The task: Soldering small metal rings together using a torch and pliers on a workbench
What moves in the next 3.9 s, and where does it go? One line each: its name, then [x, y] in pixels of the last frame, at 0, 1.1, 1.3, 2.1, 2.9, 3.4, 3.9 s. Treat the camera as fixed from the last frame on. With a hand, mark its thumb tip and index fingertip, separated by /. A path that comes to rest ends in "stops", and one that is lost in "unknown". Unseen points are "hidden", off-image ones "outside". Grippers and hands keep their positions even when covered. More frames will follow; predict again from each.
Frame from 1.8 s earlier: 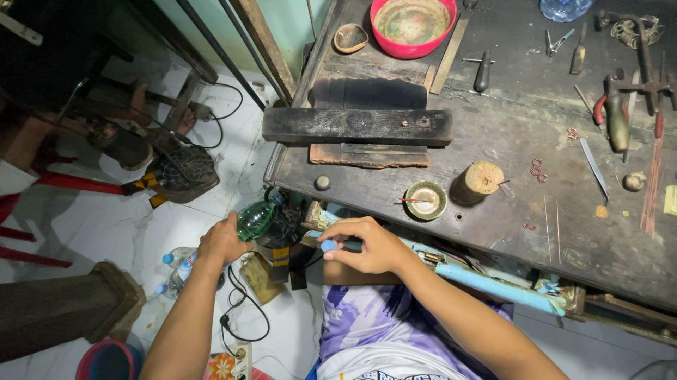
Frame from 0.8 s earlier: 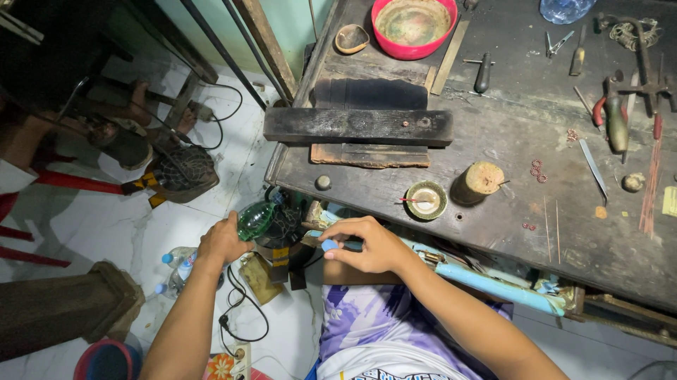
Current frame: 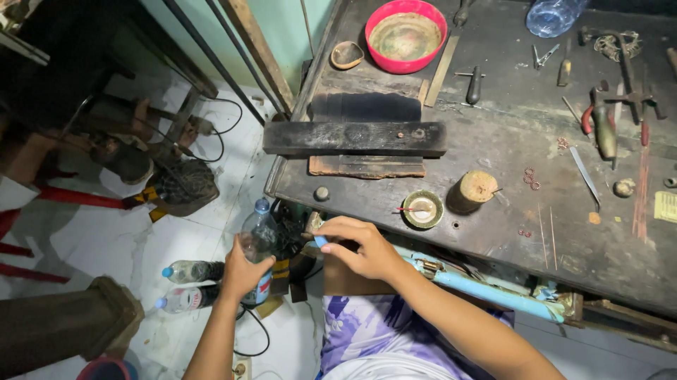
plastic bottle of dark green liquid: [258, 249] [286, 312] [285, 321] [274, 324] stops
blue bottle cap: [320, 242] [274, 303] [255, 314] [246, 337] hidden hidden hidden
left hand: [271, 259]/[251, 242] [302, 318]/[286, 291] [290, 319]/[269, 310] [274, 326]/[265, 344] [319, 203]/[323, 187] [281, 215]/[275, 215] [282, 205]/[272, 212]
right hand: [321, 247]/[314, 234] [275, 294]/[304, 290] [298, 297]/[319, 297] [369, 275]/[385, 286] [377, 280]/[391, 289] [381, 280]/[397, 289] [384, 281]/[398, 289]

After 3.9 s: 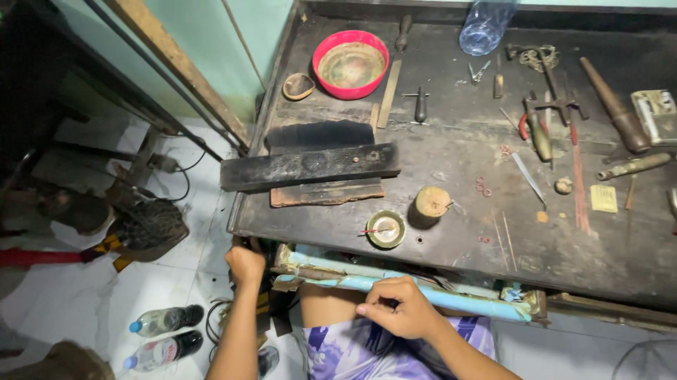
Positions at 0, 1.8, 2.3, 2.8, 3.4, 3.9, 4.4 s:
metal soldering torch with hose: hidden hidden hidden hidden hidden [130, 265] [232, 276]
right hand: [357, 307]/[372, 313] [508, 331]/[508, 320] unknown

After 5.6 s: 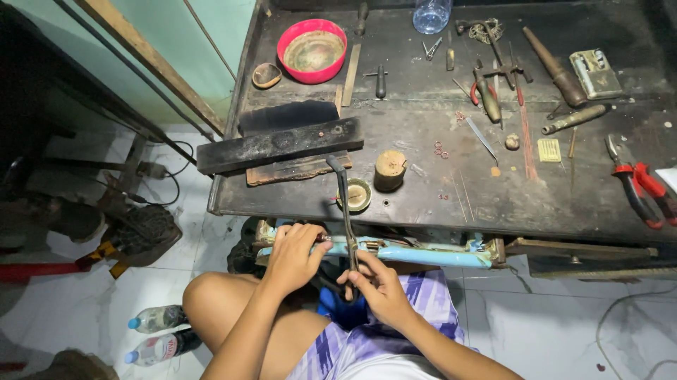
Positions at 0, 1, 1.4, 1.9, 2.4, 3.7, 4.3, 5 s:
metal soldering torch with hose: [349, 232] [343, 227] [344, 220] [308, 208] [298, 205] [292, 197] [289, 202] [296, 196]
red lighter: hidden [306, 188] [302, 192] [296, 198] [289, 204] stops
light blue workbench drawer: [370, 249] [370, 249] [370, 249] [370, 249] [370, 249] [369, 248] [369, 261] [367, 272]
left hand: [329, 244]/[323, 238] [320, 164]/[332, 181] [319, 203]/[310, 231] [304, 240]/[300, 224] [293, 245]/[287, 223] [284, 236]/[280, 214] [282, 239]/[279, 217] [288, 234]/[287, 213]
right hand: [351, 275]/[348, 254] [340, 277]/[353, 235] [339, 271]/[353, 227] [314, 274]/[323, 217] [419, 222]/[429, 194] [378, 263]/[380, 238] [381, 272]/[377, 251] [378, 257]/[380, 240]

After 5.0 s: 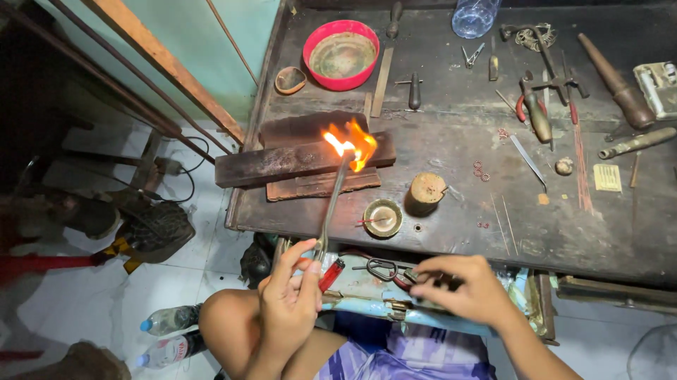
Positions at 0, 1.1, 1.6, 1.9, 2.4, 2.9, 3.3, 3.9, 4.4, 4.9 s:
metal soldering torch with hose: [325, 224] [317, 212] [322, 220] [323, 211] [316, 215] [327, 216] [317, 204] [319, 221] [327, 207] [306, 213]
left hand: [315, 267]/[314, 243] [307, 255]/[304, 231] [312, 264]/[309, 239] [311, 255]/[309, 232] [305, 261]/[301, 237] [314, 258]/[316, 235] [306, 246]/[305, 223] [306, 267]/[305, 243] [313, 249]/[313, 226] [298, 257]/[293, 234]
right hand: [413, 294]/[415, 274] [424, 263]/[426, 264] stops

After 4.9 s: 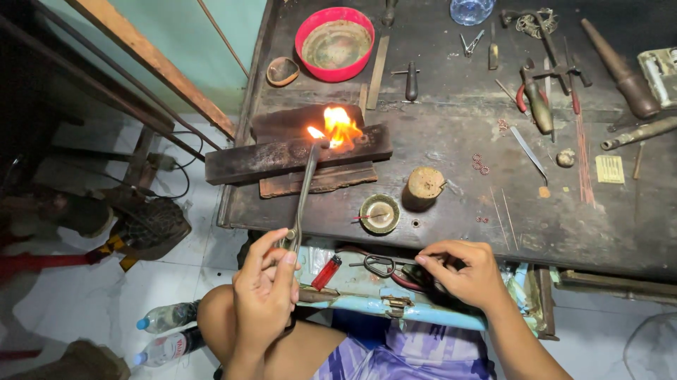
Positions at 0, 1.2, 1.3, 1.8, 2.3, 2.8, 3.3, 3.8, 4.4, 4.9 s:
metal soldering torch with hose: [299, 211] [299, 217] [307, 219] [310, 203] [304, 216] [318, 217] [304, 201] [303, 217] [316, 216] [303, 201]
left hand: [291, 256]/[286, 232] [291, 261]/[286, 236] [296, 263]/[293, 239] [298, 246]/[296, 221] [294, 263]/[290, 238] [305, 264]/[304, 239] [296, 246]/[291, 223] [296, 263]/[290, 239] [305, 262]/[302, 238] [294, 247]/[290, 222]

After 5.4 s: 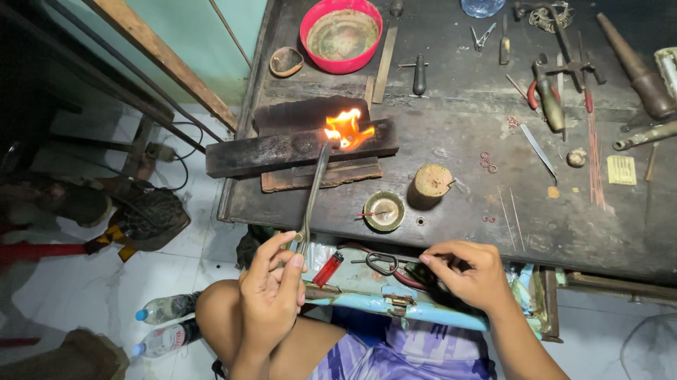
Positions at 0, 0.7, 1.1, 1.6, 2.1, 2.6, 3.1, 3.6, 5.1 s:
metal soldering torch with hose: [308, 213] [316, 212] [318, 201] [303, 206] [313, 212] [319, 211] [302, 203] [296, 204] [325, 215]
left hand: [298, 260]/[292, 235] [303, 262]/[300, 238] [306, 248]/[304, 223] [294, 256]/[288, 231] [303, 263]/[299, 238] [307, 261]/[305, 236] [294, 250]/[287, 227] [291, 252]/[283, 229] [313, 260]/[312, 240]

